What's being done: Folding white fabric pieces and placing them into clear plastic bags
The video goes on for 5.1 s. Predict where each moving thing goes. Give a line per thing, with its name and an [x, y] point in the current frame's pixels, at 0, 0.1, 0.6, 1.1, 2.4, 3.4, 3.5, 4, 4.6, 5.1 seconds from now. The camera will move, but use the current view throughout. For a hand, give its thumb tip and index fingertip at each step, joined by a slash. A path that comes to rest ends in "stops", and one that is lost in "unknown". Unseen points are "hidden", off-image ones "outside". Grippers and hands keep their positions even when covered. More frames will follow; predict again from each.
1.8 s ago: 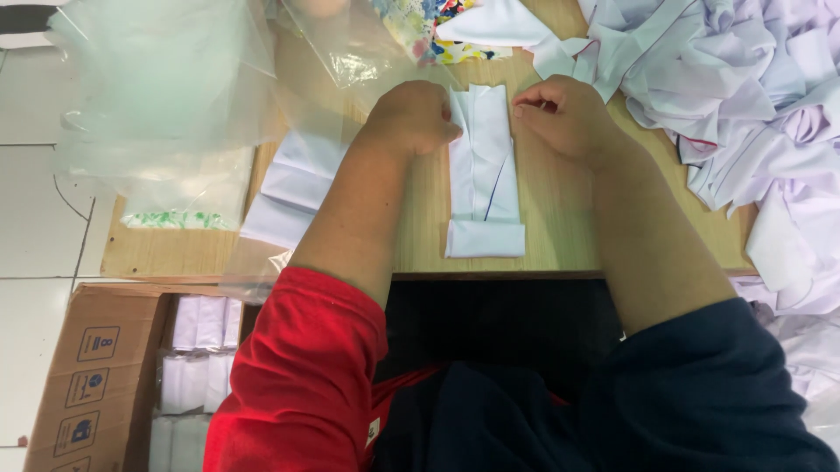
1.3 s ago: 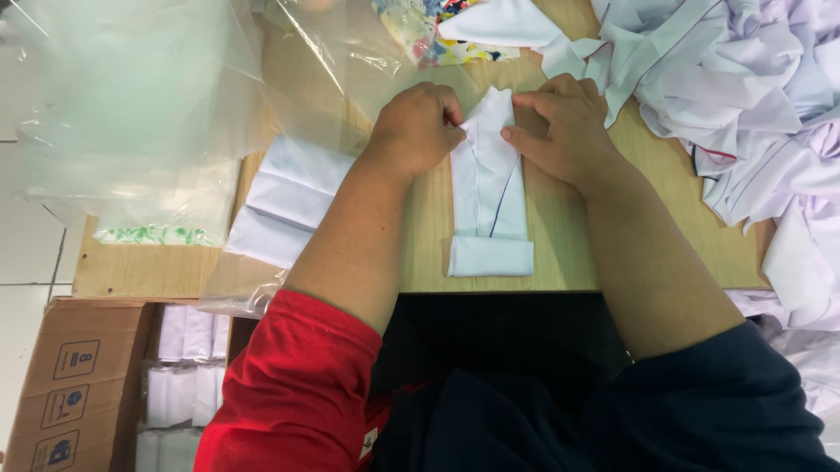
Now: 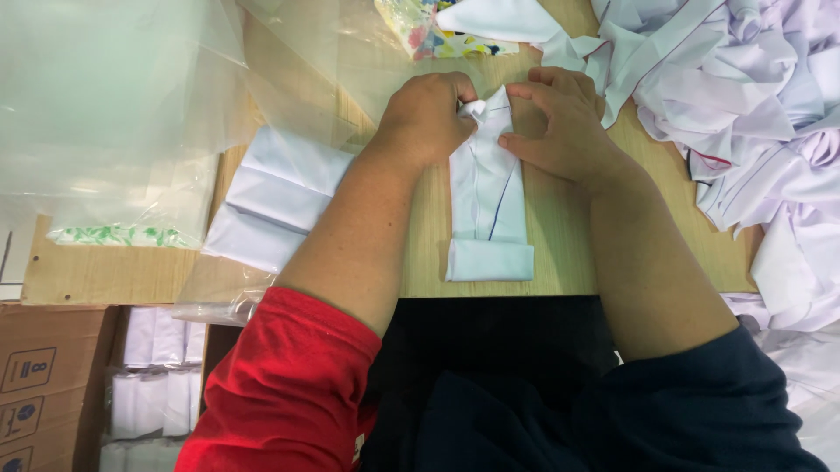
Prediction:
white fabric piece with dark trim: [488, 189] [489, 189] [489, 188] [488, 185] [487, 191] [487, 210] [487, 210] [487, 210] [488, 211] [490, 217]
left hand: [466, 123]/[470, 117] [466, 121]/[474, 116] [472, 115]/[492, 78] [489, 121]/[509, 95] [450, 130]/[491, 80] [465, 174]/[464, 172] [472, 164]/[453, 170] [447, 135]/[466, 149] [443, 154]/[460, 159] [455, 169]/[477, 157]
right hand: [505, 142]/[507, 94] [507, 143]/[510, 92] [508, 141]/[508, 90] [512, 132]/[513, 112] [502, 140]/[506, 128] [509, 172]/[512, 176] [530, 145]/[519, 148] [513, 161]/[507, 159] [509, 169]/[505, 150] [515, 173]/[519, 161]

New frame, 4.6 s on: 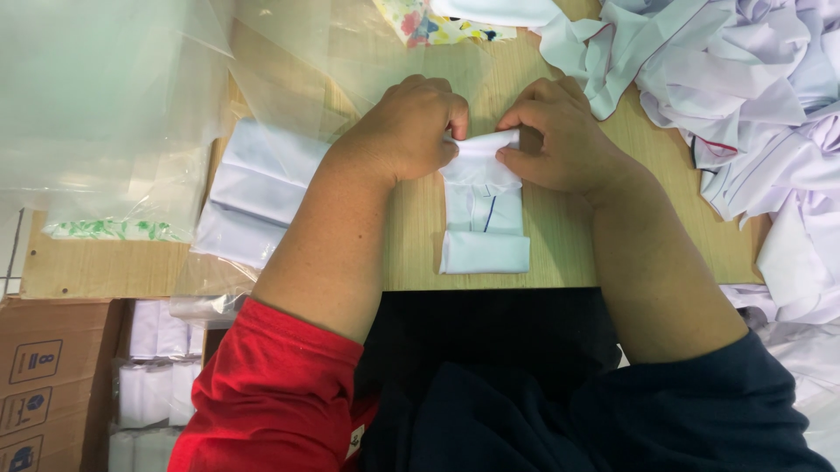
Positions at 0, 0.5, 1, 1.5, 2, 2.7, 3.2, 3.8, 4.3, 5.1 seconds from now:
white fabric piece with dark trim: [484, 202] [486, 208] [487, 219] [492, 223] [497, 230] [499, 223] [492, 219] [489, 227] [488, 235] [484, 254]
left hand: [438, 145]/[455, 149] [450, 160]/[472, 147] [459, 174]/[463, 181] [456, 209]/[467, 204] [467, 214]/[478, 214] [481, 221]/[472, 221] [470, 220]/[468, 217] [467, 220]/[490, 165] [466, 221]/[477, 211] [457, 280]/[462, 265]
right hand: [506, 159]/[502, 140] [512, 163]/[515, 151] [523, 189]/[512, 177] [532, 200]/[518, 197] [525, 241]/[529, 231] [514, 233]/[522, 221] [507, 207]/[514, 169] [508, 213]/[518, 202] [510, 227]/[510, 224] [514, 282]/[503, 258]

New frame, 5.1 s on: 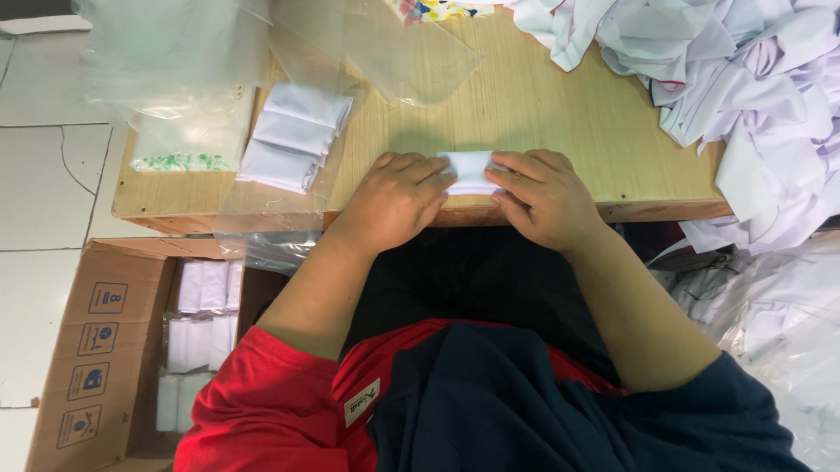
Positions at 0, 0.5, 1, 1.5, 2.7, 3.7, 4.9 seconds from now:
white fabric piece with dark trim: [469, 172] [464, 172] [464, 172] [459, 168] [458, 165] [455, 160] [353, 243]
clear plastic bag of folded white fabric: [291, 148] [291, 148] [291, 148] [291, 148] [364, 101] [337, 109] [325, 119]
left hand: [447, 195]/[451, 184] [439, 189]/[443, 178] [444, 188]/[441, 181] [390, 212]/[393, 198] [364, 111]/[349, 64] [349, 213]/[341, 204] [322, 210]/[332, 212]
right hand: [495, 194]/[484, 173] [492, 188]/[481, 173] [482, 189]/[472, 177] [469, 186]/[465, 171] [474, 179]/[461, 168] [466, 175]/[463, 163] [368, 239]/[361, 239]

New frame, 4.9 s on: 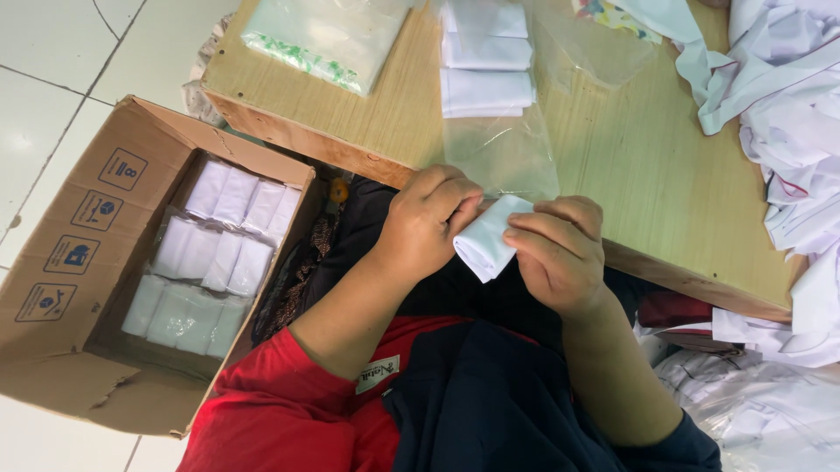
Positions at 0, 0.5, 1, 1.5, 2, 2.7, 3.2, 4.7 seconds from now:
white fabric piece with dark trim: [493, 236] [496, 229] [508, 193] [485, 153] [485, 136] [485, 143] [491, 180] [495, 213]
clear plastic bag of folded white fabric: [488, 87] [484, 89] [489, 90] [487, 89] [486, 88] [477, 97] [492, 136] [487, 169]
left hand: [476, 189]/[481, 194] [483, 191]/[483, 191] [475, 198]/[490, 201] [463, 203]/[487, 208] [455, 207]/[483, 211] [461, 221]/[483, 224] [448, 213]/[434, 188] [484, 261]/[481, 245]
right hand: [516, 239]/[503, 234] [522, 226]/[506, 230] [520, 199]/[511, 201] [504, 167]/[510, 163] [470, 152]/[503, 152] [523, 177]/[525, 175] [540, 244]/[522, 243] [525, 235]/[518, 241]

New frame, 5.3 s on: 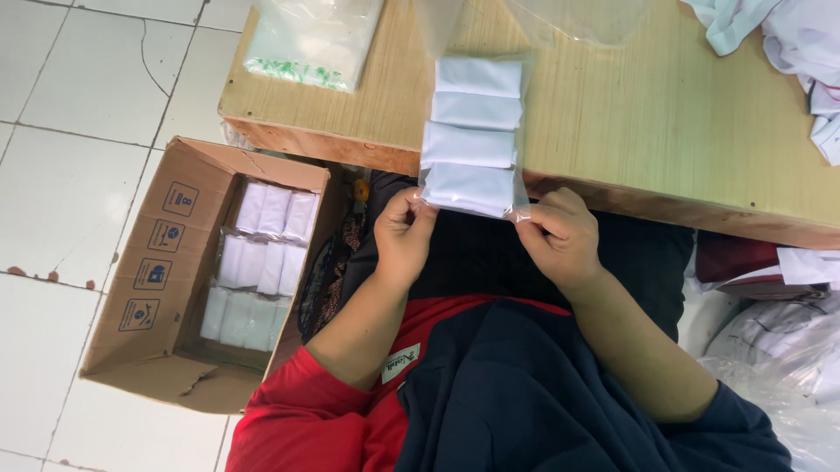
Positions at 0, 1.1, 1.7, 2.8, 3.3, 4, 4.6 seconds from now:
white fabric piece with dark trim: [469, 189] [477, 253] [451, 284] [288, 234] [303, 240] hidden hidden
clear plastic bag of folded white fabric: [474, 136] [476, 190] [454, 223] [257, 218] [268, 216] [279, 194] [279, 194]
left hand: [435, 202]/[433, 199] [457, 257]/[425, 195] [428, 273]/[401, 220] [256, 248]/[245, 232] [263, 241]/[260, 238] [453, 285]/[450, 235] [631, 62]/[644, 28]
right hand: [513, 213]/[512, 213] [493, 245]/[506, 195] [464, 258]/[457, 211] [266, 205]/[245, 184] [241, 205]/[223, 202] [451, 244]/[439, 244] [636, 74]/[645, 52]

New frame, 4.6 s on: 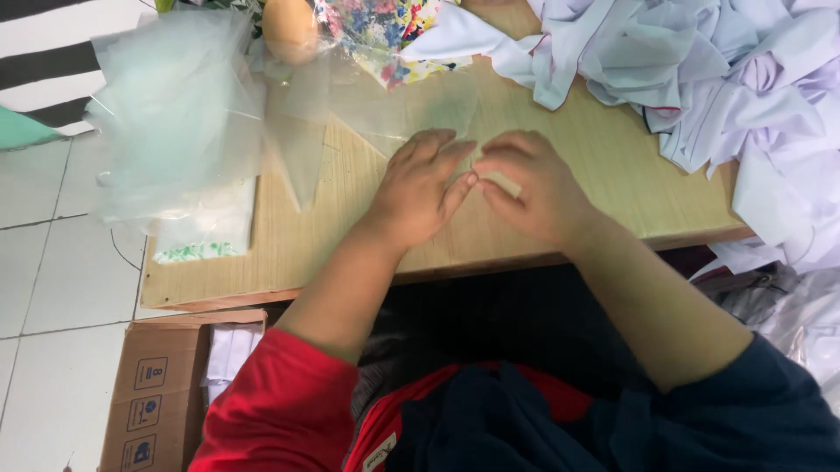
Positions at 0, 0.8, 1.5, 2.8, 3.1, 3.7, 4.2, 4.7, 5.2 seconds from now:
empty clear plastic bag: [400, 111] [302, 145] [296, 142] stops
loose white fabric piece: hidden hidden hidden outside outside [651, 22] [592, 60] [580, 55] [565, 64]
left hand: [471, 173]/[471, 143] [342, 214]/[327, 204] [538, 117]/[543, 92] [524, 104]/[534, 83] [519, 98]/[529, 88] [510, 98]/[521, 83] [517, 105]/[527, 86] [529, 151]/[534, 139] [528, 137]/[526, 127]
right hand: [480, 180]/[480, 162] [330, 155]/[333, 129] unknown

